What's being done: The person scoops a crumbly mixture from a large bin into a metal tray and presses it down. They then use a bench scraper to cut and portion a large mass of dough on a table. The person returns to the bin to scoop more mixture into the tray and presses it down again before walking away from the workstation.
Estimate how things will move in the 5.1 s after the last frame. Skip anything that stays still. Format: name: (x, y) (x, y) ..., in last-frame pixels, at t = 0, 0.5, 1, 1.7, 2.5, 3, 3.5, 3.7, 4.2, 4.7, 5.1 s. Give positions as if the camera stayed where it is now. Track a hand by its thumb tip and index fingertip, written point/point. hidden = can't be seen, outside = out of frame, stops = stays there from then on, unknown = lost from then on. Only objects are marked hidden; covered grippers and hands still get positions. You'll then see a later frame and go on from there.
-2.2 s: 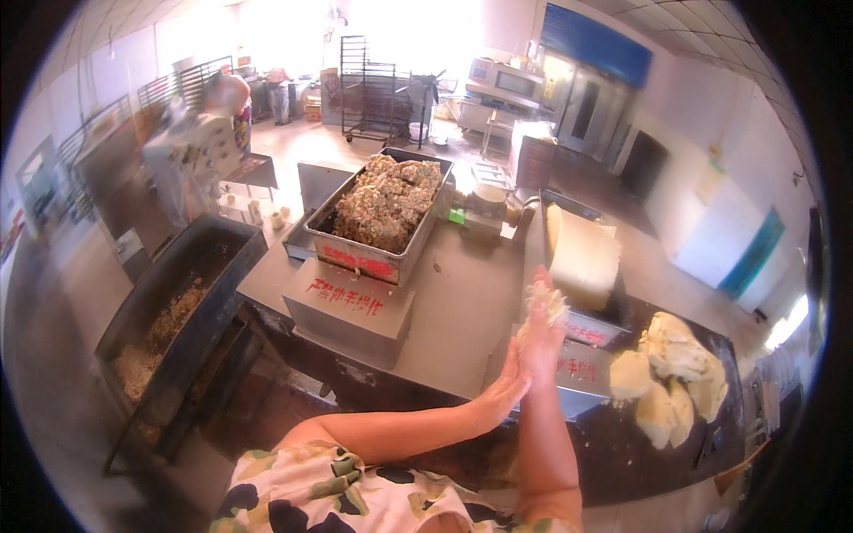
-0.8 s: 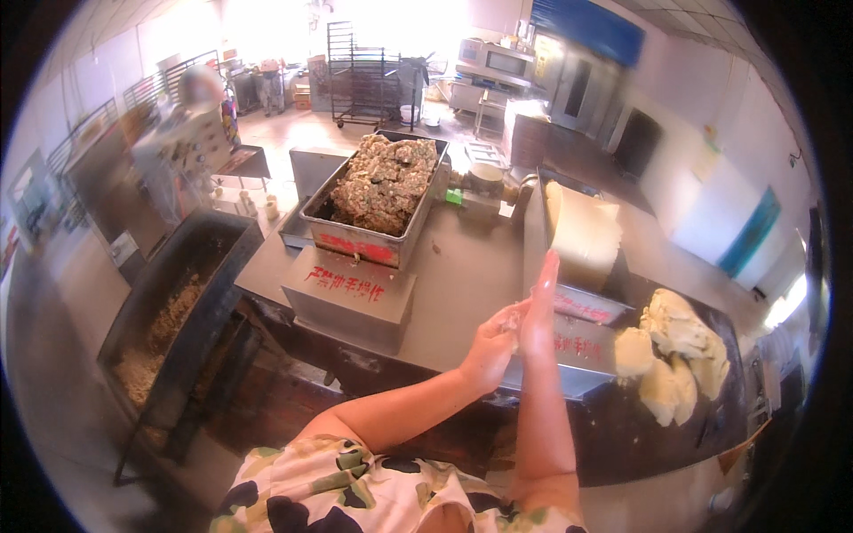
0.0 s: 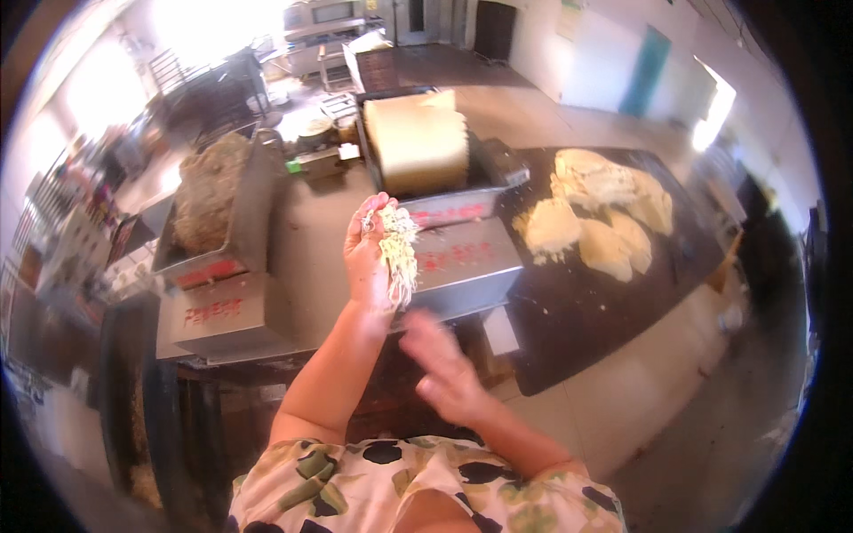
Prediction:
clump of pale dough scraps: (397, 253) (539, 239) hidden hidden hidden hidden hidden hidden hidden hidden hidden
left hand: (379, 212)/(383, 199) (536, 278)/(538, 272) (476, 353)/(473, 339) (589, 364)/(588, 346) (661, 351)/(654, 353) (700, 329)/(694, 327) (724, 293)/(720, 292) (729, 279)/(726, 277) (719, 246)/(715, 243) (708, 238)/(706, 236) (694, 234)/(692, 235)
right hand: (415, 386)/(409, 332) (532, 241)/(527, 237) (464, 255)/(457, 240) (577, 347)/(558, 350) (677, 426)/(674, 429) (682, 435)/(681, 439) (712, 412)/(710, 415) (734, 380)/(733, 382) (739, 339)/(738, 339) (735, 269)/(734, 271) (714, 215)/(711, 216)

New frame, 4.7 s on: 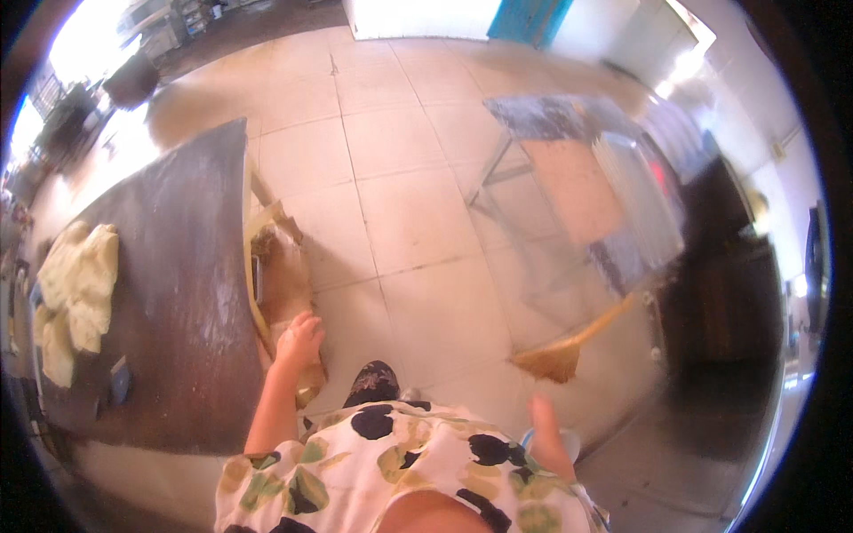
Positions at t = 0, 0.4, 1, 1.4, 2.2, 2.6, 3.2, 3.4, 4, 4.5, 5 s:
left hand: (314, 337)/(312, 327) (309, 306)/(308, 305) (336, 159)/(339, 158) (340, 107)/(340, 109) (461, 48)/(458, 51) (489, 35)/(487, 36) (573, 29)/(573, 28) (583, 36)/(586, 37) (587, 43)/(584, 43) (595, 51)/(592, 51) (625, 64)/(623, 65)
right hand: (529, 393)/(527, 393) (477, 240)/(478, 237) (498, 122)/(499, 123) (502, 106)/(502, 108) (544, 94)/(546, 98) (577, 39)/(580, 37) (590, 19)/(593, 17) (588, 21)/(589, 19) (620, 95)/(619, 99) (640, 84)/(640, 88) (642, 95)/(642, 98)

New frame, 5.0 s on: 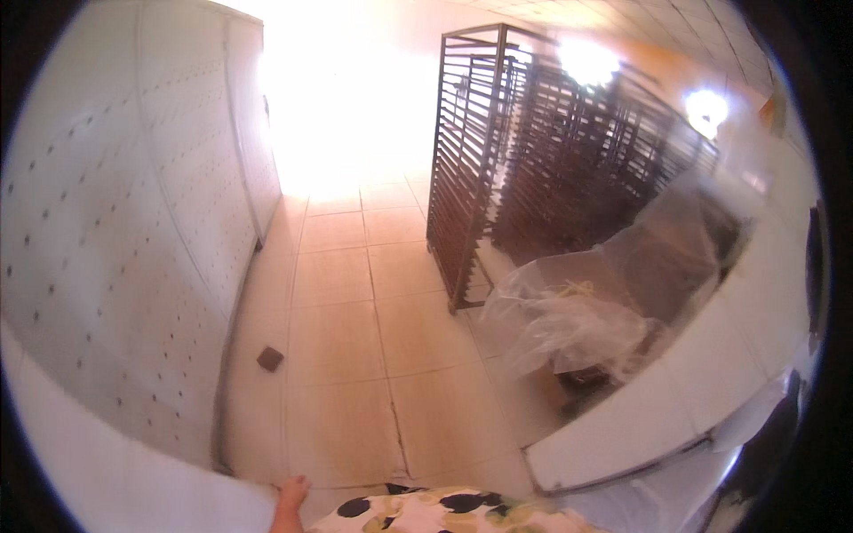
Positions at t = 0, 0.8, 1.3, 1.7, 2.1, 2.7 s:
left hand: (311, 483)/(304, 476) (282, 324)/(280, 329) (306, 249)/(303, 254) (309, 216)/(307, 220) (336, 181)/(336, 183) (358, 163)/(356, 166)
right hand: (513, 509)/(515, 506) (430, 346)/(431, 349) (412, 253)/(412, 257) (402, 221)/(404, 225) (415, 212)/(415, 216) (421, 168)/(423, 171)

